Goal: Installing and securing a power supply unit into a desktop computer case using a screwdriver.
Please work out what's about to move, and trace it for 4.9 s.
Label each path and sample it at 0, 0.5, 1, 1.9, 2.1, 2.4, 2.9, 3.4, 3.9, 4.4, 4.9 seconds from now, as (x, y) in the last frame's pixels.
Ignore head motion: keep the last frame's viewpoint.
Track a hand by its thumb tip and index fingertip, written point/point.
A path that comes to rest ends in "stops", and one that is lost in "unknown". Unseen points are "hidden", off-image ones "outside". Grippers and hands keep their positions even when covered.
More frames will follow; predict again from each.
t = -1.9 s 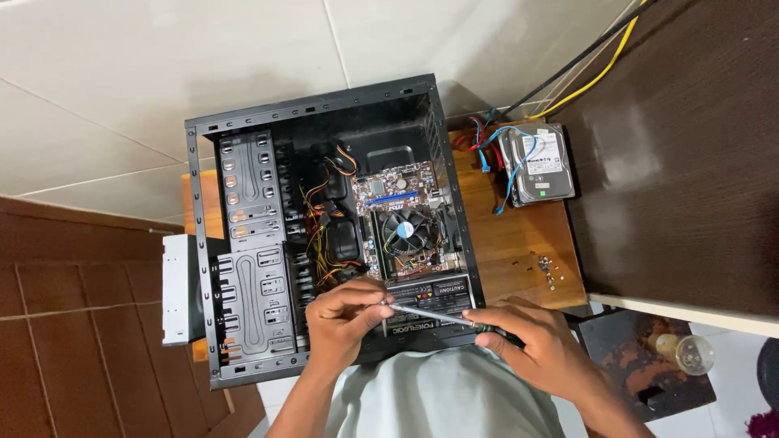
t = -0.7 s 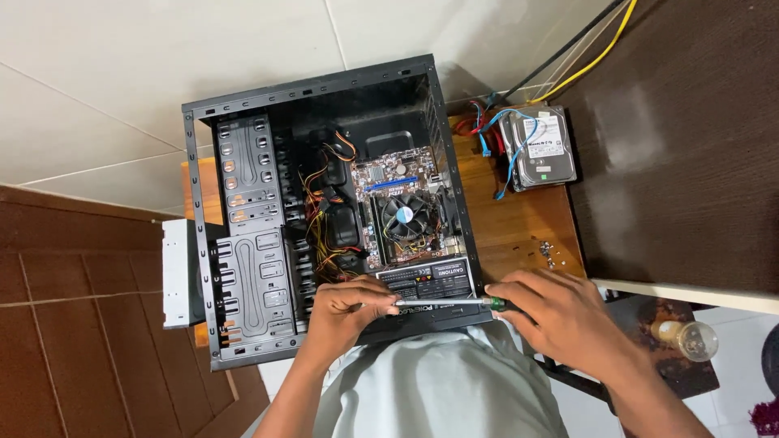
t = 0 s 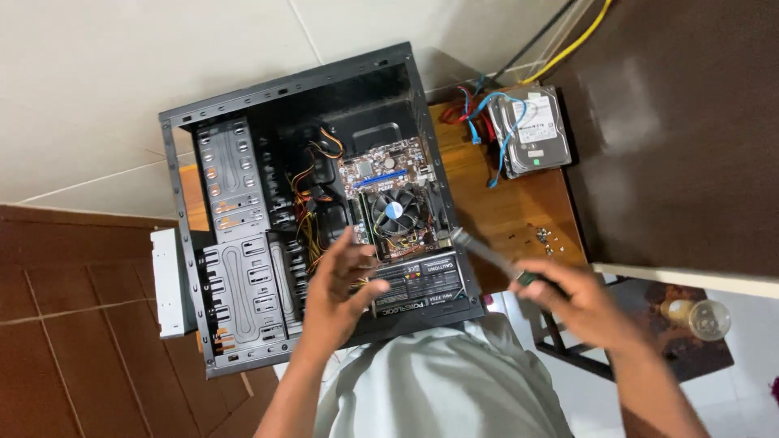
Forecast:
green-handled screwdriver: (509, 268) (533, 238) (519, 280) (502, 260) (510, 253) (551, 246) (550, 247) (549, 247) (552, 239) (540, 240) (534, 245)
power supply unit with black label: (414, 283) (422, 276) (420, 281) (424, 278) (422, 277) (425, 277) (427, 277) (428, 277) (427, 277) (428, 276) (417, 281)
small silver screw: (458, 235) (516, 191) (524, 243) (500, 215) (499, 211) (488, 229) (473, 252) (470, 254) (475, 251) (468, 256) (466, 259)
left hand: (385, 289)/(349, 230) (413, 285)/(387, 248) (402, 281)/(397, 265) (399, 275)/(401, 273) (401, 272)/(403, 269) (401, 271)/(402, 267) (404, 272)/(401, 267) (404, 271)/(402, 269) (401, 271)/(402, 267) (410, 310)/(401, 263) (400, 317)/(395, 268)
right hand: (532, 289)/(514, 267) (517, 274)/(521, 256) (492, 296)/(500, 299) (486, 289)/(490, 280) (500, 277)/(507, 273) (564, 256)/(555, 244) (563, 258)/(542, 245) (564, 261)/(537, 243) (571, 250)/(542, 234) (573, 247)/(548, 229) (581, 249)/(565, 232)

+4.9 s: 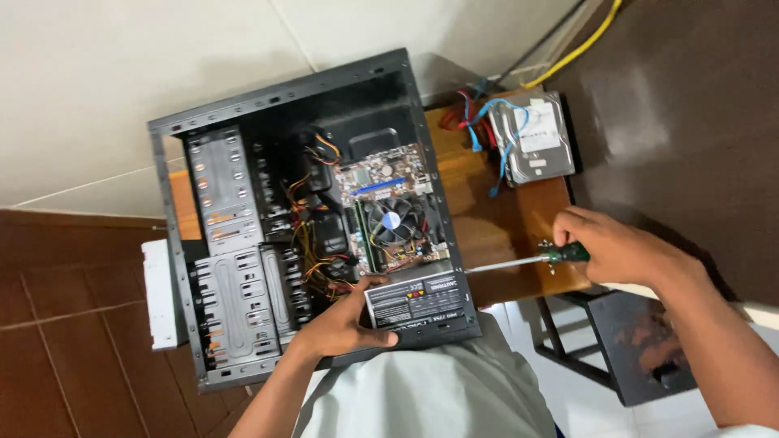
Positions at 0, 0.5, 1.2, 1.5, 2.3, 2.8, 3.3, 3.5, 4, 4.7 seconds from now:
right hand: (584, 265)/(568, 247) (573, 261)/(559, 256) (575, 262)/(569, 245) (570, 259)/(548, 243) (581, 252)/(560, 232) (580, 272)/(572, 247) (578, 258)/(562, 240) (585, 265)/(568, 237) (580, 255)/(562, 241) (568, 261)/(576, 240)

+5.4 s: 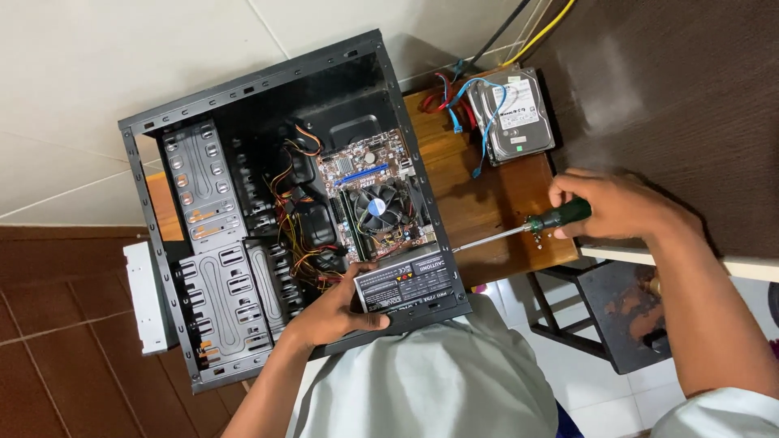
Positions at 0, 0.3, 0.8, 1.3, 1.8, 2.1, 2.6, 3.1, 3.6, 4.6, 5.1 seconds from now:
right hand: (559, 237)/(563, 214) (555, 221)/(548, 213) (568, 236)/(572, 217) (570, 251)/(559, 216) (569, 231)/(568, 219) (574, 245)/(571, 217) (572, 233)/(571, 222) (575, 248)/(576, 219) (568, 234)/(561, 228) (557, 234)/(551, 224) (564, 235)/(567, 221)

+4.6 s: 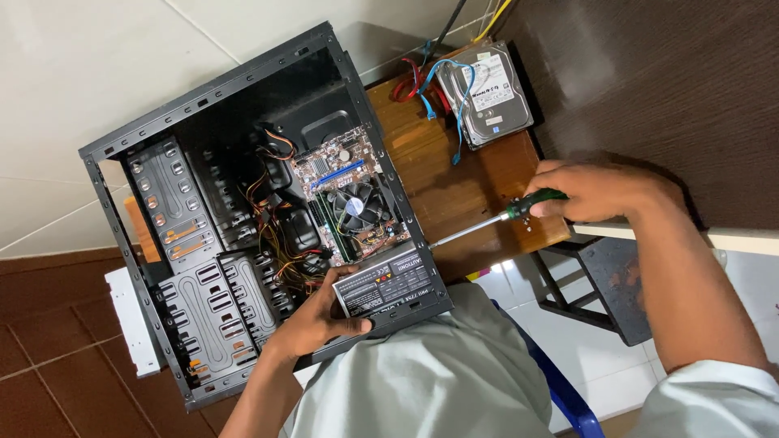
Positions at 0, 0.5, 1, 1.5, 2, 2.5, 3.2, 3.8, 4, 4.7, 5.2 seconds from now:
green-handled screwdriver: (502, 217) (502, 215) (502, 217) (504, 217) (503, 216) (501, 217) (501, 219) (521, 191) (543, 172) (530, 166) (506, 159)
left hand: (369, 323)/(365, 274) (370, 323)/(364, 274) (370, 322)/(364, 273) (369, 322)/(363, 272) (371, 322)/(365, 273) (369, 321)/(365, 275) (369, 322)/(366, 272) (368, 323)/(359, 265) (369, 324)/(357, 266) (357, 330)/(352, 269) (353, 331)/(352, 270)
right hand: (535, 217)/(530, 207) (541, 218)/(544, 202) (555, 231)/(538, 190) (548, 213)/(539, 205) (548, 222)/(544, 198) (539, 227)/(523, 201) (533, 220)/(526, 206) (534, 225)/(548, 214) (538, 224)/(549, 214) (531, 204)/(532, 191) (515, 198)/(518, 191)

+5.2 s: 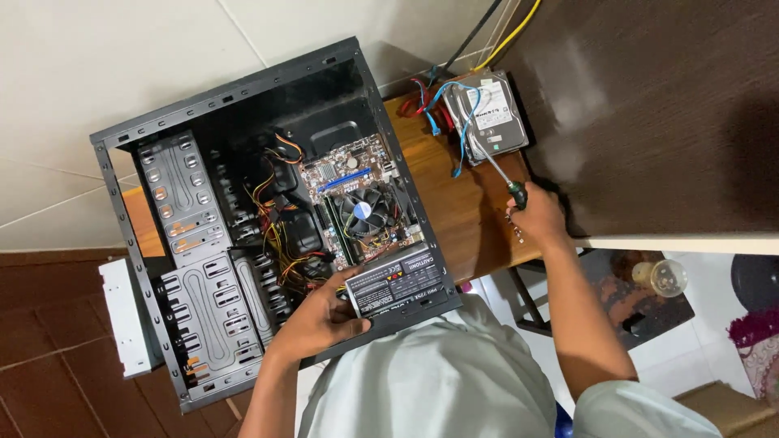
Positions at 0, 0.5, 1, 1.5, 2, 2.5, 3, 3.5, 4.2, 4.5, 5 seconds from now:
green-handled screwdriver: (504, 175) (514, 178) (468, 248) (429, 273) (420, 315) (428, 311) (441, 300) (406, 340) (497, 257) (500, 272) (493, 280)
open black computer case: (275, 225) (275, 225) (275, 225) (275, 225) (275, 225) (275, 225) (275, 225) (275, 225) (275, 225) (275, 225) (279, 210)
power supply unit with black label: (393, 282) (390, 281) (378, 291) (378, 291) (378, 291) (378, 291) (378, 291) (378, 291) (396, 282) stops
small silver screw: hidden hidden hidden (340, 317) (327, 306) (333, 320) (355, 316) (331, 337) (494, 199) (512, 216) (510, 230)
left hand: (369, 326)/(366, 268) (369, 322)/(359, 265) (401, 325)/(411, 303) (345, 325)/(332, 333) (317, 317)/(321, 298) (339, 327)/(335, 311) (355, 325)/(355, 314) (335, 342)/(338, 339) (390, 322)/(375, 298) (376, 323)/(378, 294) (398, 315)/(373, 308)
right hand: (511, 211)/(514, 205) (508, 209)/(514, 210) (430, 301)/(448, 293) (426, 309)/(428, 289) (439, 335)/(427, 298) (456, 325)/(444, 290) (474, 299)/(459, 279) (430, 351)/(411, 328) (478, 291)/(487, 290) (469, 303)/(478, 301) (459, 312)/(470, 311)

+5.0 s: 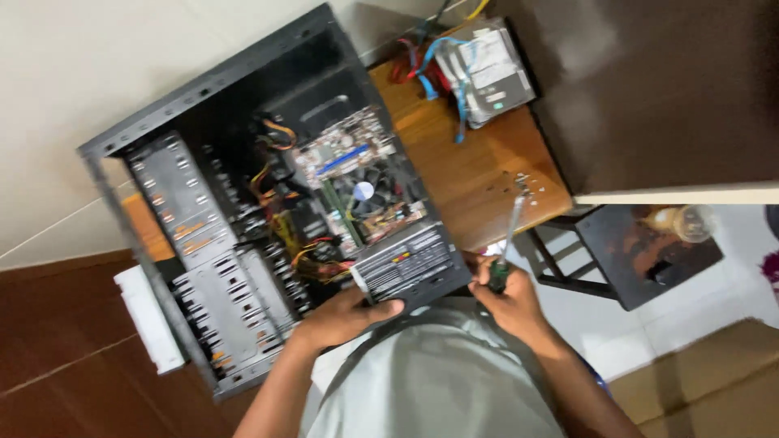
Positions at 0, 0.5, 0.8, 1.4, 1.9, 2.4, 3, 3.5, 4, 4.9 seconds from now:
green-handled screwdriver: (505, 252) (495, 248) (496, 246) (501, 244) (495, 244) (493, 233) (483, 255) (503, 248) (515, 237) (502, 235)
small silver screw: (520, 198) (496, 198) (498, 203) (500, 204) (492, 193) (490, 177) (474, 214) (505, 195) (519, 175) (483, 168)
left hand: (407, 303)/(384, 293) (396, 305)/(362, 293) (209, 326)/(165, 332) (213, 358)/(178, 336) (209, 368)/(203, 356) (211, 369)/(232, 394) (214, 368)/(231, 391) (321, 291)/(285, 271) (407, 271)/(375, 243) (410, 283)/(384, 252)
right hand: (472, 287)/(483, 286) (461, 288)/(486, 277) (464, 289)/(488, 275) (470, 286)/(493, 270) (465, 287)/(489, 278) (462, 277)/(489, 272) (455, 285)/(481, 285) (462, 290)/(492, 276) (472, 288)/(493, 275) (490, 282)/(499, 272)

